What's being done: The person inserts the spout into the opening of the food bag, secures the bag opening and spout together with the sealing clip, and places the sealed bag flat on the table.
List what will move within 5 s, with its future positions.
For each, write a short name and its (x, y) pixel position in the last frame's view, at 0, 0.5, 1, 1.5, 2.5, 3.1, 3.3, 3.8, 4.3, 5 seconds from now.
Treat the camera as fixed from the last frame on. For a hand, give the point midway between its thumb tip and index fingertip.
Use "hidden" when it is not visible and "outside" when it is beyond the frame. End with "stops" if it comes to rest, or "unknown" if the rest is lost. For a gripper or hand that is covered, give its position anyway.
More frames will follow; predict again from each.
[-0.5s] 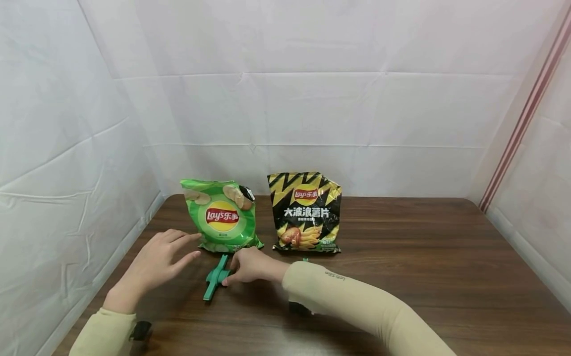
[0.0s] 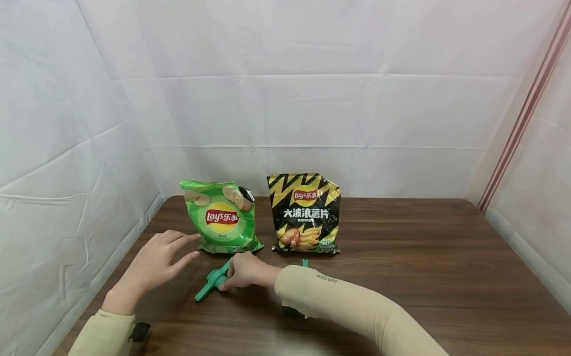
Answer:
teal hinged sealing clip: (213, 280) (213, 280) (213, 281) (209, 282) (216, 275) (219, 276) (221, 277) (223, 273) (223, 269) (226, 261)
teal capped spout: (219, 282) (218, 282) (218, 283) (216, 283) (224, 276) (228, 276) (229, 277) (230, 273) (230, 268) (235, 258)
left hand: (198, 243) (198, 242) (199, 242) (198, 242) (202, 243) (216, 244) (220, 245) (221, 246) (217, 244) (209, 243)
right hand: (225, 282) (224, 284) (223, 287) (219, 282) (227, 273) (230, 271) (231, 271) (232, 268) (233, 264) (231, 255)

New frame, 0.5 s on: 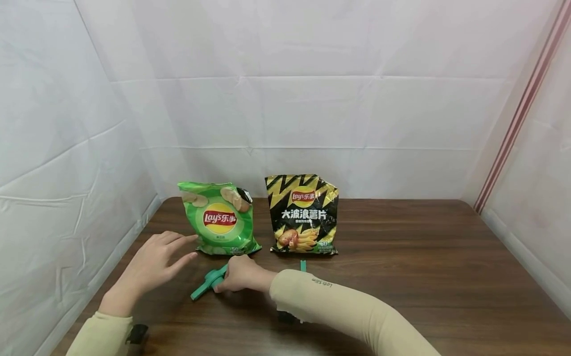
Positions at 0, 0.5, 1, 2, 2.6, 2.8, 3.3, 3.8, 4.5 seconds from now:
teal hinged sealing clip: (211, 281) (211, 283) (207, 283) (214, 276) (217, 278) (219, 278) (221, 274) (221, 270) (224, 262)
teal capped spout: (216, 283) (216, 285) (214, 284) (222, 277) (225, 278) (227, 278) (228, 274) (228, 269) (233, 259)
left hand: (196, 243) (197, 243) (196, 243) (200, 244) (214, 245) (218, 246) (219, 247) (215, 245) (207, 244)
right hand: (222, 285) (221, 288) (217, 283) (225, 274) (228, 273) (229, 273) (230, 269) (231, 265) (229, 256)

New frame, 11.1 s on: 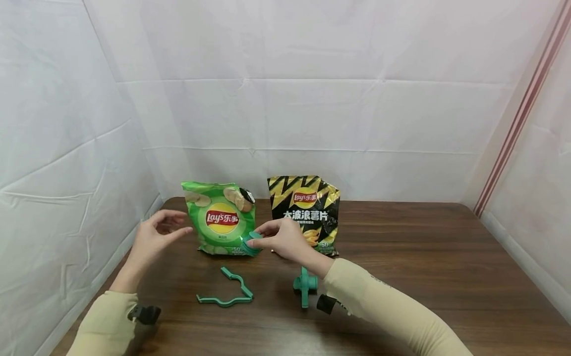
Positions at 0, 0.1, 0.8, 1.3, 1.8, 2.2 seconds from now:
teal capped spout: (252, 242) (253, 242) (256, 240) (257, 231) (259, 221) (260, 203)
left hand: (187, 220) (184, 211) (187, 187) stops
right hand: (248, 237) (249, 236) (252, 234) (254, 225) (256, 215) (257, 199)

